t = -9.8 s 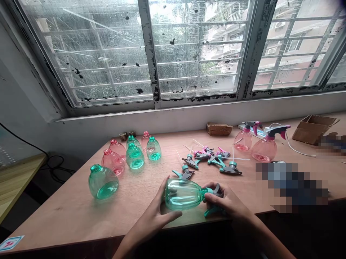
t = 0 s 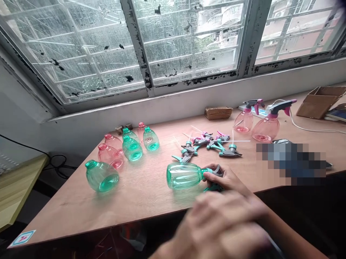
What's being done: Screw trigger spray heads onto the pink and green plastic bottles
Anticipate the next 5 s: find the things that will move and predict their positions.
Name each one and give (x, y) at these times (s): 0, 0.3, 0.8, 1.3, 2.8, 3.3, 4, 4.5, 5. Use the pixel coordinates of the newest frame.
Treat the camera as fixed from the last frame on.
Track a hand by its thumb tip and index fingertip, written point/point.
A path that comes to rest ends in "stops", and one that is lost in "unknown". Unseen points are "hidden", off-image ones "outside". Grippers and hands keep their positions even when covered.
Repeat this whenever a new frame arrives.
green plastic bottle: (184, 176) (183, 178) (182, 180) (182, 181) (180, 182) (182, 182) (181, 182) (181, 184) (181, 185)
teal and grey trigger spray head: (214, 175) (213, 177) (212, 180) stops
right hand: (205, 174)/(204, 173) (205, 176)/(202, 173) (202, 178)/(202, 176) (202, 179)/(202, 177) (201, 182)/(202, 179) (202, 181)/(202, 177) (202, 183)/(201, 179) stops

